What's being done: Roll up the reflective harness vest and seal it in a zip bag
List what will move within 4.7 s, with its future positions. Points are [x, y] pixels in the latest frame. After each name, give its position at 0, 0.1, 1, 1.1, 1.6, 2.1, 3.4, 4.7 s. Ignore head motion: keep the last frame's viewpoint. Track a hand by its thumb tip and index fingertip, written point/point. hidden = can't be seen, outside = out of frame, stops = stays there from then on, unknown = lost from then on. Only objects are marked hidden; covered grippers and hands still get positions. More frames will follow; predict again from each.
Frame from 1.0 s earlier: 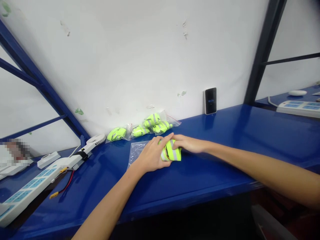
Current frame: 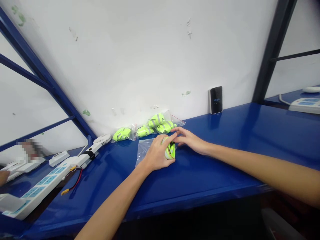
neon yellow reflective harness vest: [169, 149] [170, 150] [173, 158] [173, 159] [171, 157] [159, 147] [167, 150] [183, 170]
clear plastic zip bag: [145, 151] [145, 151] [152, 148] [151, 147] [152, 149] [156, 147] [163, 143] [183, 171]
left hand: [172, 157]/[177, 135] [173, 157]/[178, 137] [180, 161]/[180, 143] [180, 161]/[182, 144] [179, 161]/[182, 143] [173, 154]/[184, 144] [158, 137]/[163, 135] [170, 152]/[172, 142]
right hand: [174, 139]/[171, 132] [174, 142]/[167, 135] [176, 162]/[161, 142] [176, 162]/[161, 142] [171, 158]/[164, 151] [170, 146]/[163, 138] [168, 147]/[165, 136] [179, 143]/[172, 137]

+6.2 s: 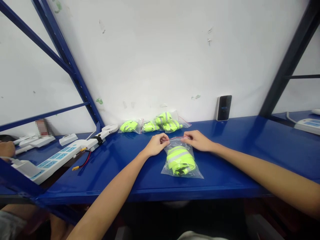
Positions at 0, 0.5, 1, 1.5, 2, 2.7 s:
right hand: [181, 139]/[188, 143] [181, 140]/[185, 141] [182, 140]/[183, 141] [182, 139]/[179, 140] [179, 140]/[176, 141] [178, 141]/[176, 142]

